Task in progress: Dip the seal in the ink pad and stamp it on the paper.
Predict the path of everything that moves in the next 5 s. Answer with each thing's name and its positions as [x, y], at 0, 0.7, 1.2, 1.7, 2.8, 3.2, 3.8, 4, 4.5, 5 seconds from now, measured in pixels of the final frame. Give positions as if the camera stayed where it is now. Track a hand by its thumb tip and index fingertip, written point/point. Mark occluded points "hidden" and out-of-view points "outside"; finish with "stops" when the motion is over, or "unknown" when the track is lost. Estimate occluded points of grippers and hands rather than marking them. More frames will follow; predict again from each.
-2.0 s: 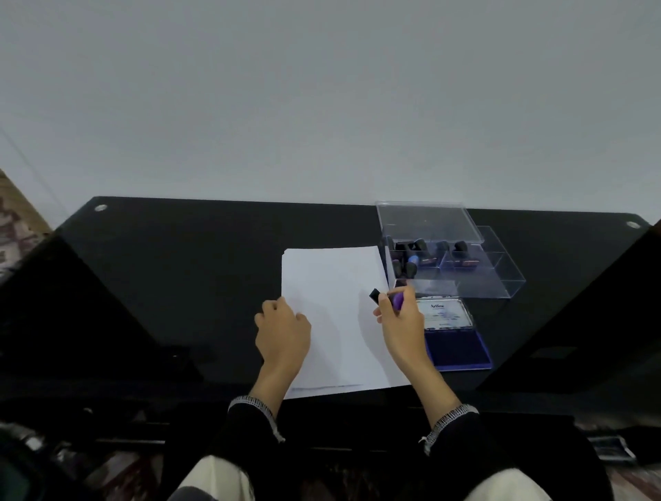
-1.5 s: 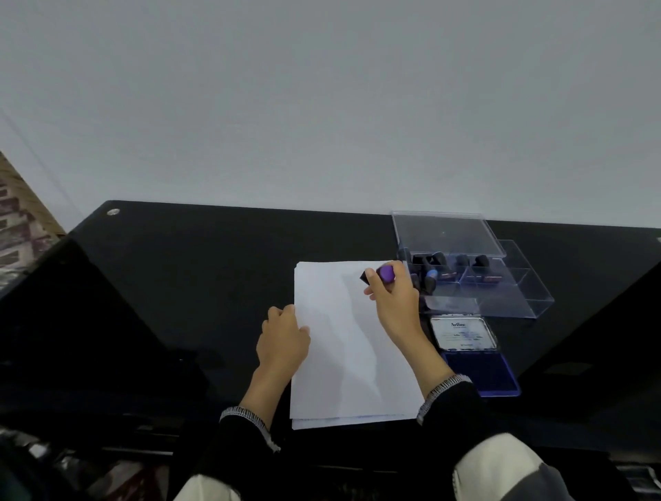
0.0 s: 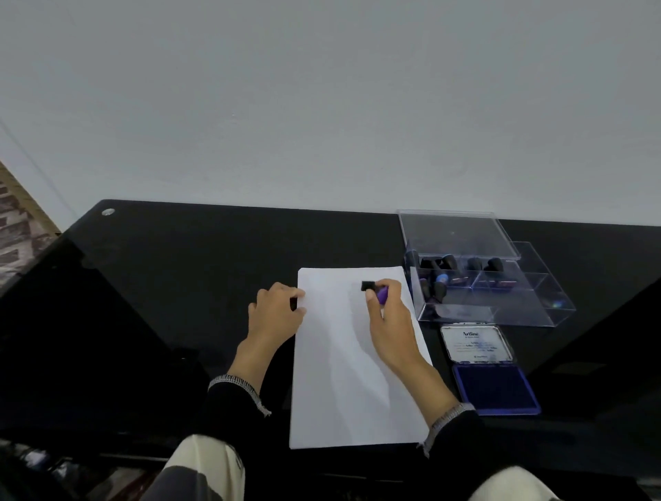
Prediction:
purple-topped rubber stamp: [377, 291] [315, 260] [311, 262] [308, 263] [309, 265] [305, 263] stops
left hand: [300, 304]/[300, 288] [300, 292]/[301, 290] [300, 292]/[296, 268] stops
right hand: [370, 290]/[373, 288] [303, 252]/[314, 253] [298, 256]/[311, 254] [295, 258]/[310, 255] [301, 251]/[305, 260] [304, 249]/[303, 256] [301, 262]/[304, 253] [301, 260]/[304, 252] [303, 263]/[304, 251] [304, 265]/[305, 255]

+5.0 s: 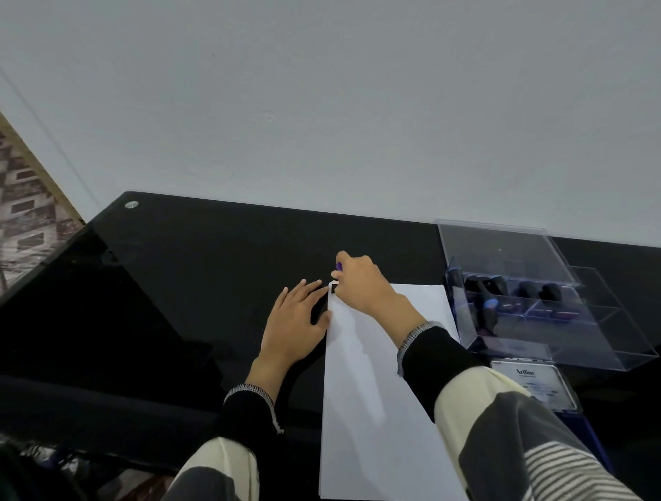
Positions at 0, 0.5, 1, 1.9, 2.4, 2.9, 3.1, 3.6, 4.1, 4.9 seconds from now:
purple-topped rubber stamp: [338, 274] [375, 255] [394, 276] [399, 285] [409, 294] [576, 395] [597, 421] [570, 418] [562, 421] [561, 418]
left hand: [327, 305]/[325, 280] [327, 306]/[325, 280] [328, 307]/[328, 285] [330, 304]/[331, 280] [339, 313]/[342, 293] [474, 396]/[470, 369] [478, 404]/[469, 369] [477, 404]/[470, 368] [478, 403]/[469, 368] [557, 495]/[513, 397]
right hand: [337, 278]/[338, 266] [387, 246]/[381, 248] [411, 274]/[402, 270] [417, 282]/[409, 281] [427, 291]/[419, 284] [577, 378]/[571, 382] [587, 407]/[591, 416] [562, 411]/[563, 411] [562, 413]/[560, 409] [560, 407]/[560, 411]

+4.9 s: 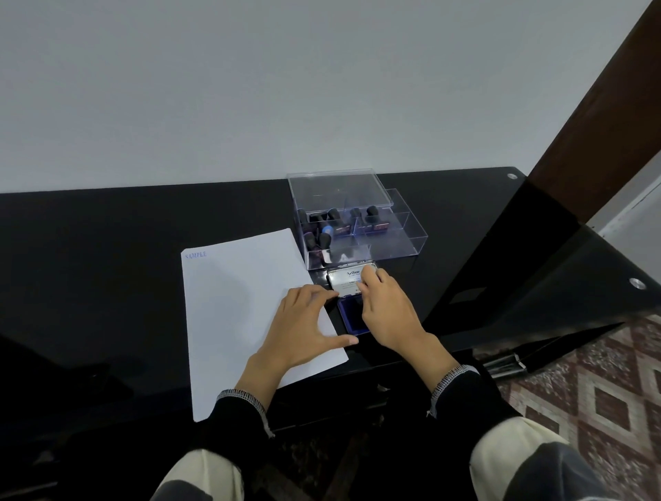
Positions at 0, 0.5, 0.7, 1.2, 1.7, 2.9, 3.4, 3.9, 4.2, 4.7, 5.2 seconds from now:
right hand: [363, 283]/[364, 286] [361, 285]/[362, 285] [360, 284]/[361, 286] [358, 284]/[362, 288] [356, 282]/[361, 286] [356, 282]/[361, 285] [361, 287]/[362, 291] [361, 289]/[363, 294] [355, 278]/[358, 281] [361, 289]/[361, 294] [354, 276]/[353, 279]

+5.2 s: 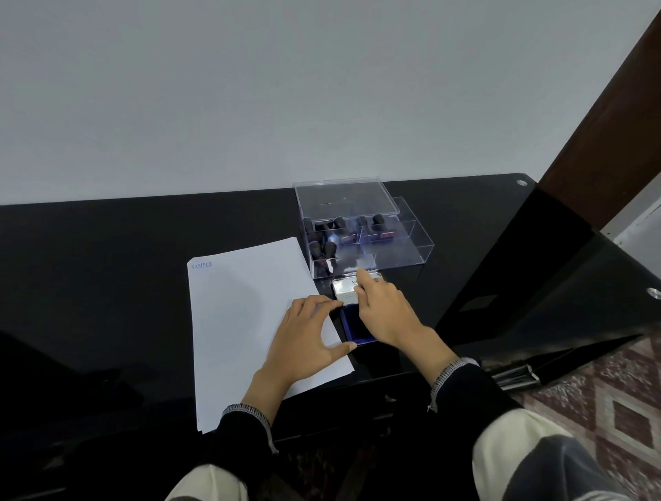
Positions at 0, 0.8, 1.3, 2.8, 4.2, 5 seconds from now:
purple-topped rubber stamp: [364, 293] [365, 294] [354, 268] [209, 252] [198, 262] [198, 263]
left hand: [355, 338]/[341, 297] [356, 339]/[342, 298] [259, 282]/[269, 276] [189, 287]/[194, 285] [186, 287]/[187, 272] [190, 287]/[181, 271]
right hand: [359, 286]/[358, 288] [360, 285]/[363, 290] [347, 258]/[344, 265] [201, 246]/[206, 244] [186, 258]/[194, 251] [190, 262]/[196, 253]

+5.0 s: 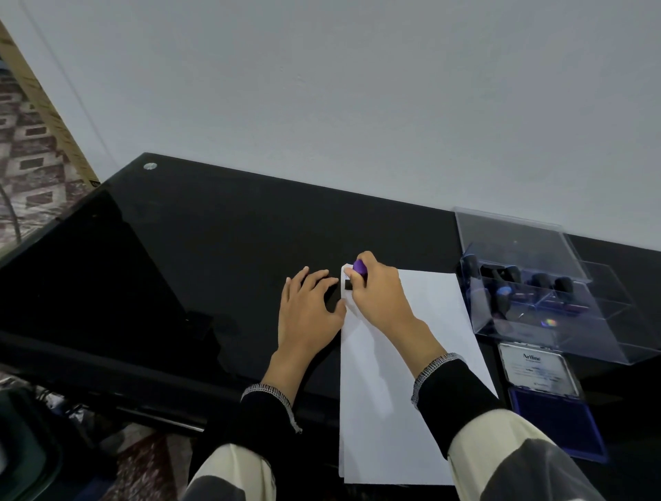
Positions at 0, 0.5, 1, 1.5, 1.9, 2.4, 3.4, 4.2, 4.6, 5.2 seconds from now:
purple-topped rubber stamp: [356, 273] [357, 271] [357, 271] [356, 268] [357, 270] [356, 270] [356, 273] [391, 270] [410, 275] [419, 282]
left hand: [342, 296]/[334, 274] [341, 295]/[337, 274] [354, 344]/[336, 274] [357, 350]/[336, 274] stops
right hand: [350, 270]/[356, 261] [350, 267]/[355, 260] [349, 264]/[354, 258] [349, 262]/[354, 255] [350, 264]/[355, 259] [349, 265]/[354, 259] [349, 269]/[354, 265] [394, 254]/[391, 261] [422, 265]/[412, 274] [422, 272]/[420, 275]

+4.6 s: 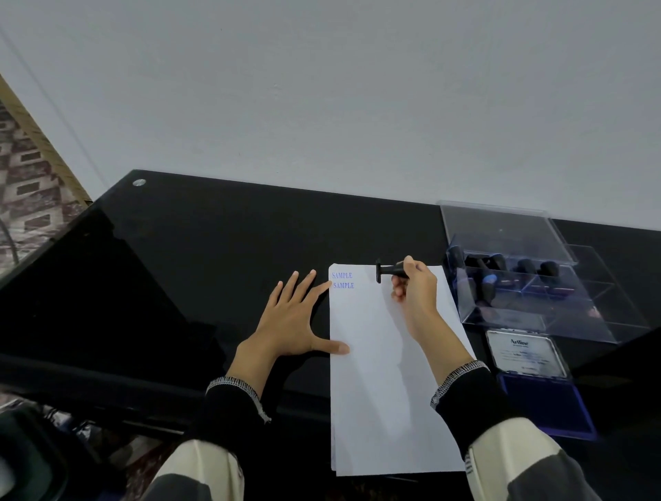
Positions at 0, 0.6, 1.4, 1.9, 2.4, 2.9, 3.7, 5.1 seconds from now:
purple-topped rubber stamp: [393, 270] [399, 276] [591, 296] [545, 283] [521, 290] [518, 296] [547, 313] [547, 313]
blue-topped rubber stamp: [489, 287] [489, 287] [489, 287] [489, 287] [489, 287] [489, 287] [489, 287] [512, 368]
left hand: [348, 348]/[330, 276] [351, 346]/[320, 272] [455, 336]/[453, 314] [450, 335]/[438, 310] [448, 335]/[437, 311] [448, 335]/[437, 311] [446, 350]/[451, 346] [488, 381]/[494, 373]
right hand: [406, 260]/[396, 269] [405, 267]/[403, 269] [570, 288]/[574, 282] [520, 282]/[536, 279] [511, 288]/[527, 276] [510, 276]/[520, 284] [536, 262]/[539, 245] [548, 399]/[523, 371]

